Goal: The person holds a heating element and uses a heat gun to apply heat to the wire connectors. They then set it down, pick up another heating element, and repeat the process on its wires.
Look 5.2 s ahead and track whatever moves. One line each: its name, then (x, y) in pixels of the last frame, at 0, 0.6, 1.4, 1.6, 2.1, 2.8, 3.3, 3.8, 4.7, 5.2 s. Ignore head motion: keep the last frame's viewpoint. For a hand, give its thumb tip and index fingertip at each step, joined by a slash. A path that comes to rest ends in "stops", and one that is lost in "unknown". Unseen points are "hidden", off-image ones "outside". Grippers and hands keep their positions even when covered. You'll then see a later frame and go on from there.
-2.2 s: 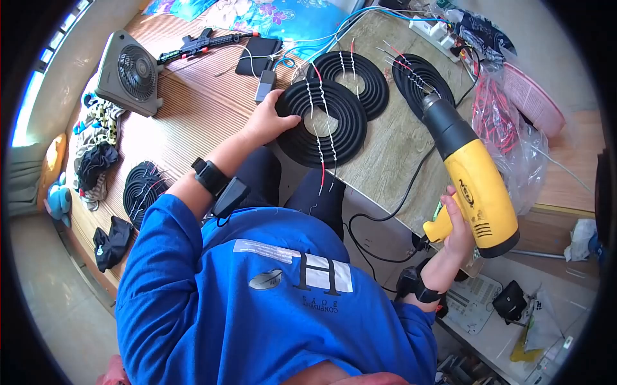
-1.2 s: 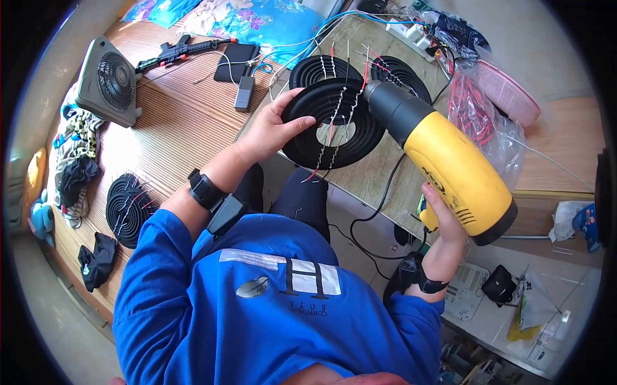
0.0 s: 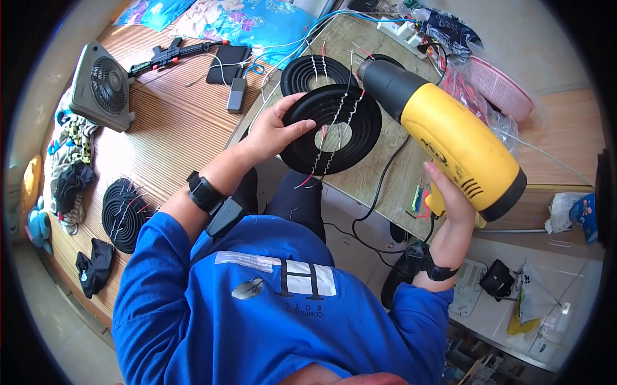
yellow and black heat gun: (449, 137) (443, 146) (449, 144) (450, 147) (446, 150) (450, 165) (423, 155) (425, 154) (424, 141) (432, 142)
black ribbed disc with wires: (330, 130) (331, 129) (332, 132) (333, 133) (334, 134) (307, 82) (301, 74) (294, 67) (298, 67) (306, 66)
right hand: (428, 169)/(445, 145) (423, 176)/(436, 158) (430, 169)/(446, 145) (431, 175)/(447, 152) (429, 177)/(443, 154) (431, 190)/(450, 166) (406, 182)/(426, 151) (409, 178)/(430, 148) (406, 165)/(426, 138) (414, 164)/(427, 143)

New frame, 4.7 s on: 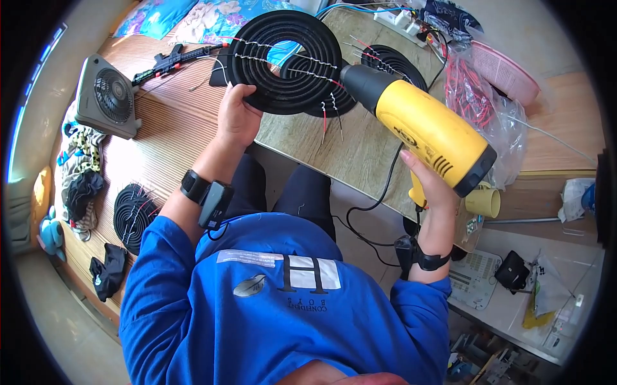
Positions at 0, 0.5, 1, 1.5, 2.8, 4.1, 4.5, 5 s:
yellow and black heat gun: (422, 127) (432, 128) (475, 153) (481, 167) (461, 140) (447, 97) (446, 145) (416, 144)
black ribbed disc with wires: (284, 62) (287, 61) (322, 64) (397, 80) stops
black ribbed disc with wires: (322, 89) (322, 89) (322, 89) (322, 89) (320, 92) (329, 98) (296, 61) (289, 58)
left hand: (249, 86)/(260, 67) (255, 86)/(263, 64) (294, 71)/(299, 59) (358, 73)/(349, 52) (283, 86)/(282, 67) (298, 92)/(297, 74) (264, 69)/(262, 61) (267, 69)/(261, 59)
right hand: (405, 153)/(425, 124) (415, 152)/(427, 130) (453, 169)/(465, 154) (459, 185)/(469, 172) (438, 165)/(451, 146) (428, 128)/(443, 101) (427, 169)/(446, 144) (401, 176)/(415, 146)

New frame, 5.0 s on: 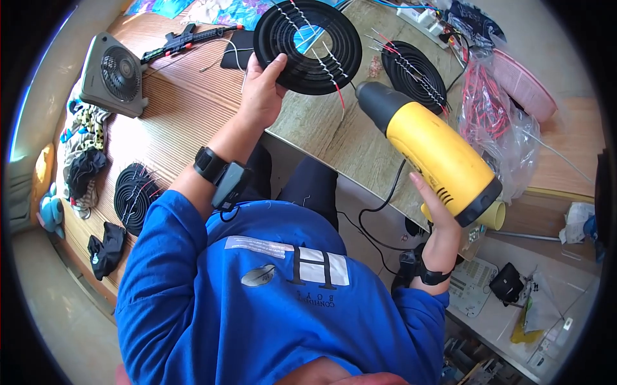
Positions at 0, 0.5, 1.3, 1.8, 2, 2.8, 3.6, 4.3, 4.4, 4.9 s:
yellow and black heat gun: (432, 151) (431, 142) (458, 197) (474, 207) (483, 213) (483, 221) (485, 226) (487, 231) stops
black ribbed disc with wires: (414, 75) (414, 75) (414, 75) (414, 75) (414, 75) (414, 75) (414, 75) (414, 75) (416, 82) (449, 96)
black ribbed disc with wires: (308, 46) (303, 44) (388, 70) (381, 80) (356, 73) stops
left hand: (283, 56)/(278, 45) (279, 56)/(274, 44) (364, 66)/(363, 56) (355, 65)/(350, 49) (418, 96)/(423, 90) (434, 120)/(435, 116) (419, 103)/(419, 115) (422, 102)/(424, 111) (425, 102)/(427, 112) (453, 130)/(449, 134)
right hand: (413, 182)/(431, 153) (411, 174)/(429, 144) (434, 215)/(454, 198) (454, 218)/(466, 208) (463, 221)/(473, 212) (464, 229)/(473, 221) (464, 234)/(476, 225) (466, 239)/(478, 230) unknown

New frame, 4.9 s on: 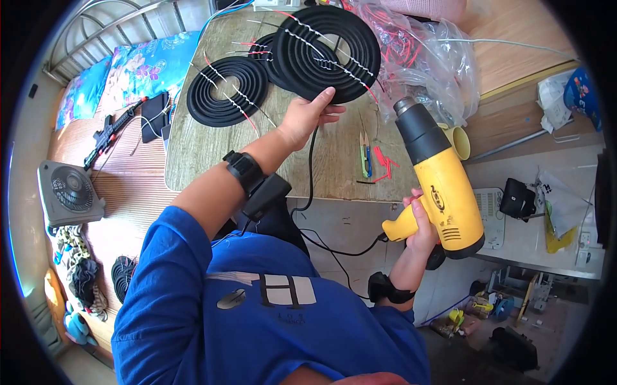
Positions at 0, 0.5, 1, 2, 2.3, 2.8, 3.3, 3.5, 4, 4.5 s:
yellow and black heat gun: (443, 178) (401, 160) (328, 138) (245, 129) (243, 132) (268, 121) (367, 121) (386, 133) (305, 134) (306, 131)
black ribbed disc with wires: (326, 55) (247, 51) (173, 75) (124, 110) (120, 115) (133, 113) (159, 106) (170, 100) (157, 89) (154, 90)
left hand: (331, 89)/(337, 95) (258, 98)/(266, 88) (188, 118)/(196, 104) (131, 144)/(140, 130) (128, 144)/(133, 129) (135, 139)/(143, 128) (146, 129)/(163, 122) (159, 125)/(174, 119) (177, 129)/(180, 118) (173, 129)/(176, 119)
right hand: (417, 201)/(431, 183) (378, 189)/(395, 163) (308, 177)/(323, 146) (238, 174)/(239, 137) (235, 173)/(238, 137) (257, 165)/(262, 127) (339, 162)/(353, 139) (356, 169)/(369, 147) (290, 174)/(298, 143) (286, 167)/(301, 136)

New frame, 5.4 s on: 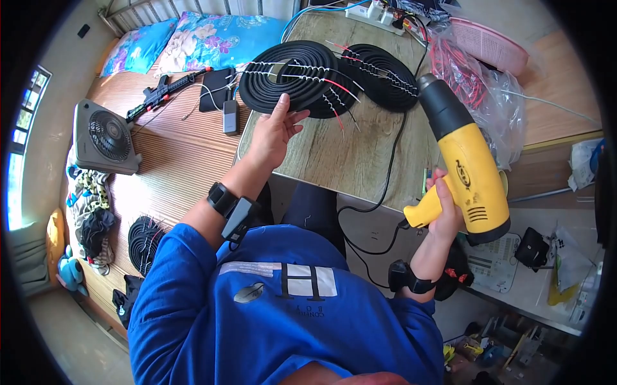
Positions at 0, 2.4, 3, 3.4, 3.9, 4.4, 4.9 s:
yellow and black heat gun: (467, 159) hidden (474, 182) (470, 181) (471, 174) (446, 149) (357, 120)
black ribbed disc with wires: (287, 76) (309, 92) (309, 92) (308, 90) (305, 96) stops
stack of black ribbed discs: (147, 244) (147, 244) (147, 244) (147, 244) (147, 244) (147, 244) (154, 256)
left hand: (284, 96)/(294, 100) (351, 114)/(347, 111) (341, 117)/(341, 115) (335, 115)/(334, 113) (274, 113)/(275, 103) (145, 234)/(140, 238) (150, 267)/(159, 285)

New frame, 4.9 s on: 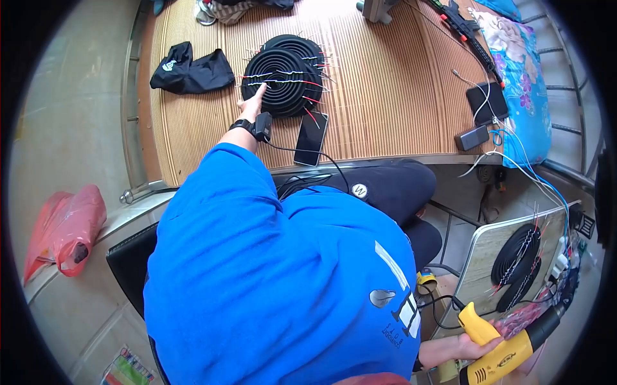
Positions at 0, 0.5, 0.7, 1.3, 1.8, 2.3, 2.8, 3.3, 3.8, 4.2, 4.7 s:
yellow and black heat gun: (509, 353) (508, 352) (505, 353) (507, 349) (505, 349) (499, 355) (492, 359) (491, 358) (492, 349) (501, 333) (506, 326)
stack of black ribbed discs: (278, 83) (278, 83) (280, 81) (284, 72) (286, 72) (335, 51) (425, 78) (459, 102) (537, 196) stops
left hand: (263, 87)/(240, 102) (268, 92)/(242, 102) (271, 90)/(246, 102) (270, 84)/(257, 93) (271, 79)/(268, 78) (313, 61)/(311, 51) (388, 75)/(395, 66) (420, 87)/(431, 90) (519, 183)/(524, 172) stops
right hand: (501, 338)/(506, 331) (501, 336)/(506, 326) (497, 339)/(503, 328) (497, 335)/(500, 325) (496, 334)/(499, 324) (492, 341)/(497, 331) (484, 348)/(490, 339) (479, 349)/(484, 341) (475, 347)/(486, 345) (478, 332)/(493, 330) (485, 327)/(501, 325)

